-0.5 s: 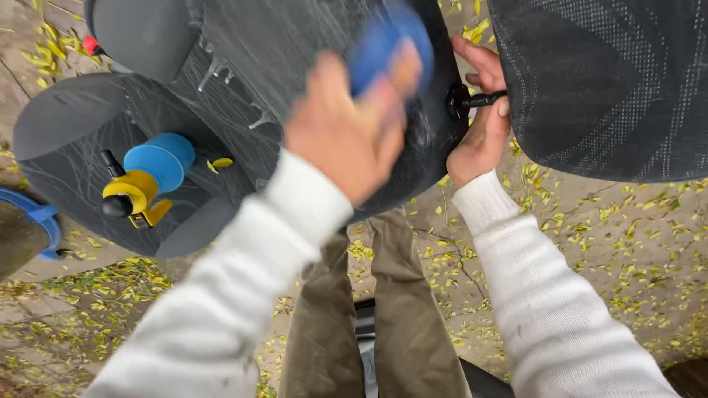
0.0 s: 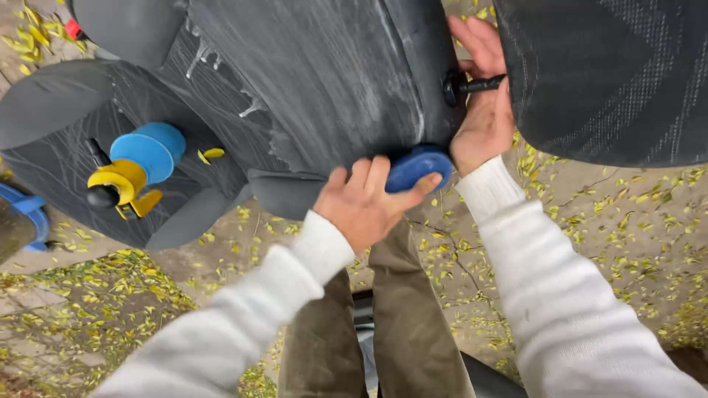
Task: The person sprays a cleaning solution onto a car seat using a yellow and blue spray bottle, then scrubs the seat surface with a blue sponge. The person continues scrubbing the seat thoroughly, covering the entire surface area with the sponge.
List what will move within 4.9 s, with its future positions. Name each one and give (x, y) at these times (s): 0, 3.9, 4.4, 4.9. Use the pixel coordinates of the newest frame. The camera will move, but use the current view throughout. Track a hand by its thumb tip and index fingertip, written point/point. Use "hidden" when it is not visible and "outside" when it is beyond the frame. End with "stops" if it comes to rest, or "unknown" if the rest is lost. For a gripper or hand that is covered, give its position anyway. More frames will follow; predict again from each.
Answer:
blue oval scrub brush: (414, 174) (398, 205) (388, 140) (248, 26)
left hand: (407, 184)/(442, 156) (373, 216)/(408, 202) (368, 189)/(397, 162) (315, 72)/(312, 45)

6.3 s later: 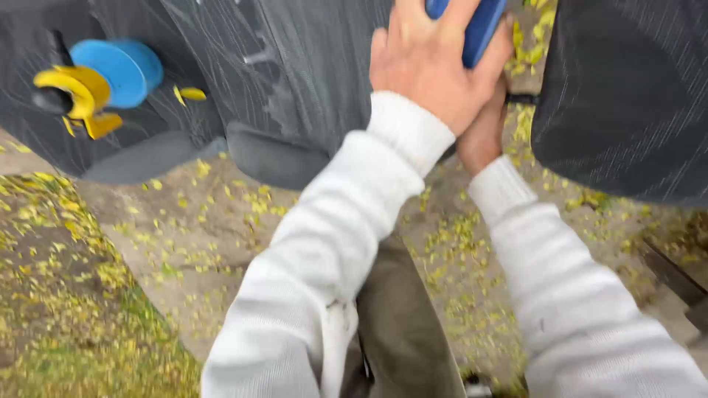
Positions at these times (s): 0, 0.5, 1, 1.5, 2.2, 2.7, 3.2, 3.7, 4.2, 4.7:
blue oval scrub brush: (470, 18) (456, 13) (374, 38) (367, 94) (399, 133) (451, 141) (352, 19) (290, 6) (270, 0) (260, 23)
left hand: (489, 68)/(485, 10) (476, 61)/(460, 29) (411, 91)/(375, 56) (394, 133)/(371, 91) (422, 157)/(416, 119) (456, 143)/(452, 119) (384, 49)/(348, 19) (326, 34)/(286, 10) outside (291, 45)/(254, 15)
right hand: (458, 67)/(473, 48) (519, 67)/(494, 52) (539, 70)/(516, 50) (529, 100)/(508, 82) (512, 110)/(493, 97) (508, 102)/(491, 80) (516, 92)/(496, 71) (517, 103)/(498, 78) (519, 98)/(501, 77) (532, 101)/(512, 86)

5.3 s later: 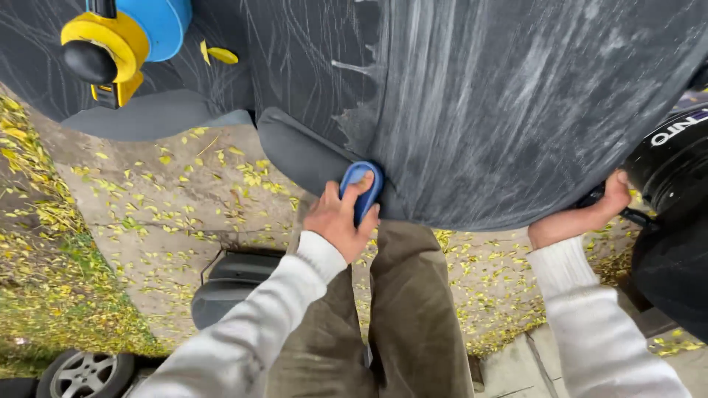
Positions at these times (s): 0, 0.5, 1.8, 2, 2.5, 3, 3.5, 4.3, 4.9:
blue oval scrub brush: (361, 190) (342, 167) (427, 243) (309, 155) (359, 162) (428, 207) (367, 127) (368, 69) (333, 6)
left hand: (377, 202)/(368, 162) (383, 190)/(363, 160) (425, 249)/(412, 202) (343, 170)/(325, 143) (386, 194)/(363, 158) (422, 207)/(403, 158) (385, 147)/(365, 111) (385, 93)/(359, 48) (403, 40)/outside
right hand: (623, 180)/(601, 149) (610, 179)/(586, 139) (506, 287)/(522, 254) (482, 293)/(515, 218) (582, 128)/outside (574, 112)/outside (585, 120)/outside (544, 113)/outside (524, 104)/outside

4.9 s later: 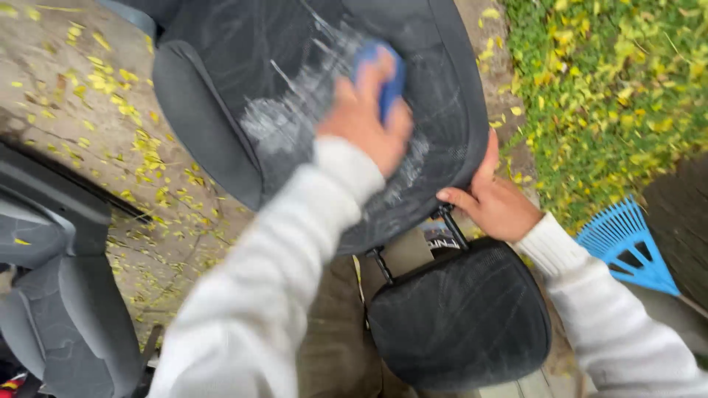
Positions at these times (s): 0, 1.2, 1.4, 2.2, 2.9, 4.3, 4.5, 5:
blue oval scrub brush: (378, 80) (424, 100) (418, 53) (426, 36) (411, 199) (413, 152) (367, 201) (359, 178)
left hand: (410, 128)/(398, 79) (429, 146)/(438, 100) (420, 110)/(436, 64) (436, 72)/(439, 38) (403, 228)/(428, 195) (408, 190)/(423, 153) (379, 211)/(389, 178) (376, 184)/(381, 150)
right hand: (446, 196)/(505, 133) (445, 194)/(508, 130) (443, 200)/(505, 133) (446, 196)/(497, 131) (459, 185)/(494, 129) (463, 180)/(511, 112) (466, 185)/(517, 116) (453, 189)/(504, 118)

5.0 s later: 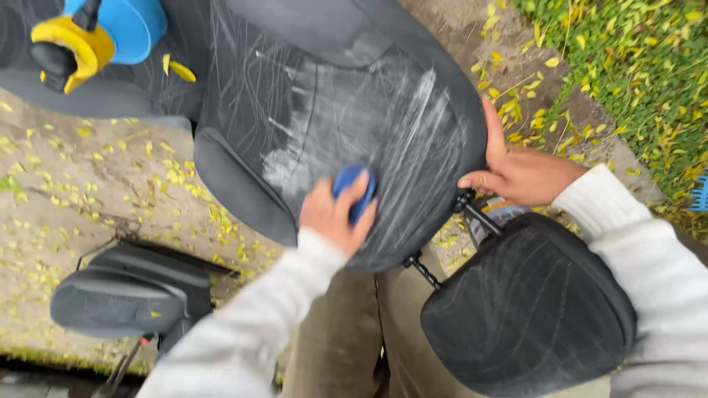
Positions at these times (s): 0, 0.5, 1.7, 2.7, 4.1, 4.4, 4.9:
blue oval scrub brush: (354, 193) (355, 168) (292, 187) (266, 214) (294, 209) (314, 138) (306, 189)
left hand: (374, 195)/(366, 162) (373, 179)/(363, 147) (305, 200)/(293, 167) (287, 224)/(283, 191) (312, 212)/(304, 183) (323, 163)/(308, 133) (318, 206)/(306, 174)
right hand: (452, 182)/(491, 94) (457, 180)/(498, 93) (457, 187)/(482, 125) (450, 185)/(478, 99) (453, 181)/(488, 91) (454, 172)/(490, 79) (454, 179)/(490, 95)

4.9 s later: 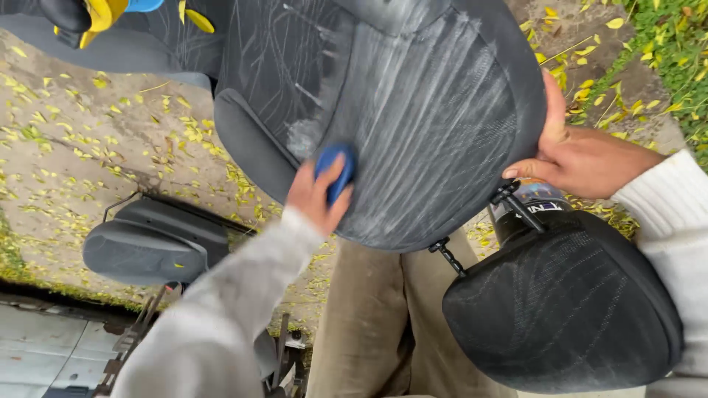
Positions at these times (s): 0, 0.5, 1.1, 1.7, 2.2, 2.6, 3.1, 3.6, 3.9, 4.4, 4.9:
blue oval scrub brush: (334, 172) (323, 213) (370, 158) (441, 65) (467, 61) (450, 55) (324, 277) (347, 227) (280, 189) (293, 237) (304, 259)
left hand: (344, 191)/(336, 157) (341, 224)/(333, 195) (378, 180)/(368, 147) (455, 78)/(433, 50) (489, 79)/(473, 43) (474, 75)/(458, 36) (331, 278)/(310, 257) (338, 295)/(318, 275) (348, 300)/(331, 279) (348, 284)/(331, 269) (351, 293)/(335, 278)
right hand: (496, 176)/(548, 86) (497, 179)/(551, 90) (508, 175)/(556, 77) (526, 163)/(535, 138) (537, 156)/(544, 131) (517, 154)/(531, 134) (447, 196)/(433, 111) (370, 254)/(336, 225) (299, 207)/(268, 184) (317, 253)/(278, 232) (324, 265)/(280, 250)

